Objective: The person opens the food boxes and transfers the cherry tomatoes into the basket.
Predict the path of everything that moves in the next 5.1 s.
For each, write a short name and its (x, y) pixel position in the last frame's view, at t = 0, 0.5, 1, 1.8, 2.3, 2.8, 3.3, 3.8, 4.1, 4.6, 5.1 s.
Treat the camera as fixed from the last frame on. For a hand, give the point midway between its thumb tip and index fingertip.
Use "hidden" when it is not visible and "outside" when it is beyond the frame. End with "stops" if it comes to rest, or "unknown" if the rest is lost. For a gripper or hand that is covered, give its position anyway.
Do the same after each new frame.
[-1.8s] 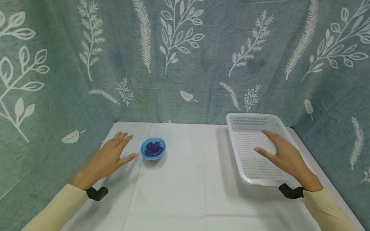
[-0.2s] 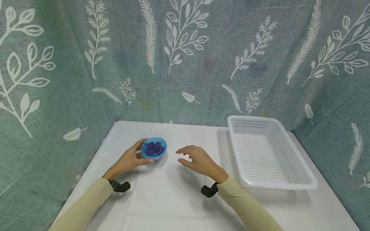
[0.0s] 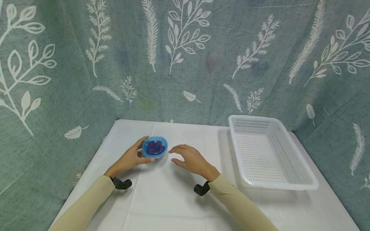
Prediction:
right hand: (164, 156) (156, 157) (154, 156) (154, 155) (153, 155) (153, 155) (155, 156) (158, 156) (155, 158) stops

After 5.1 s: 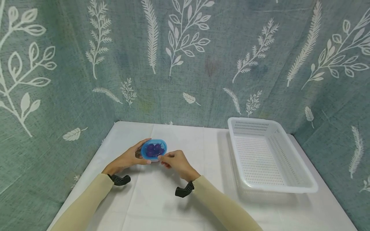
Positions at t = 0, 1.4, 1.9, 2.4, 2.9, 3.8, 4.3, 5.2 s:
blue plastic lid: (154, 150) (188, 135) (189, 137) stops
right hand: (153, 159) (185, 143) (187, 144) (188, 144) (173, 142) (151, 152) (152, 154) (152, 159)

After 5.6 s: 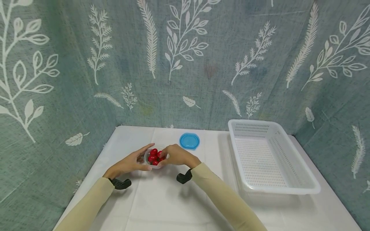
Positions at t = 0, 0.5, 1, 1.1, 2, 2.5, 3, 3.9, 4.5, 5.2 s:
red cherry tomato: (163, 157) (164, 156) (167, 150) (169, 150) (200, 130) (221, 123) (236, 124) (247, 132) (243, 139) (243, 139)
right hand: (152, 162) (155, 159) (158, 152) (160, 151) (191, 131) (212, 124) (227, 124) (240, 133) (240, 131) (220, 128)

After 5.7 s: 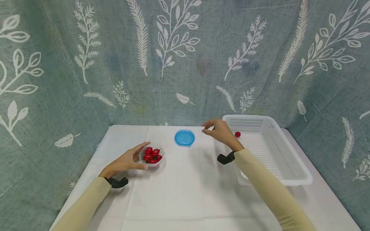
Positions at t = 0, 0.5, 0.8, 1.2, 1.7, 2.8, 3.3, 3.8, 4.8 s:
right hand: (195, 129) (177, 136) (166, 142) (154, 151) (147, 160) (142, 159) (140, 160) (142, 157) (142, 157)

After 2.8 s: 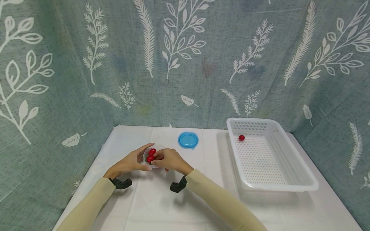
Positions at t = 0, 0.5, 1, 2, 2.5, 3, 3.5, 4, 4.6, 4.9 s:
red cherry tomato: hidden hidden (154, 157) (154, 156) (160, 151) (170, 142) (188, 135) (207, 129) (227, 127) (239, 127)
right hand: (146, 160) (145, 160) (146, 158) (146, 157) (152, 150) (162, 144) (179, 137) (199, 130) (218, 127) (230, 127)

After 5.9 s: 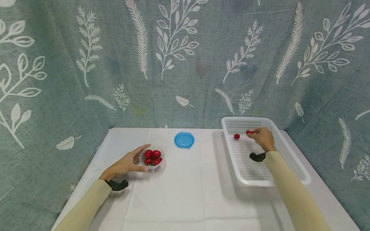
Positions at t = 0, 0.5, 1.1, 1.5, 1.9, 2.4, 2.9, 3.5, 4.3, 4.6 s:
red cherry tomato: (250, 133) (240, 137) stops
right hand: (242, 134) (241, 132) (211, 129) (194, 133) (178, 137) (160, 147) (147, 156) (147, 156) (146, 159) (146, 159)

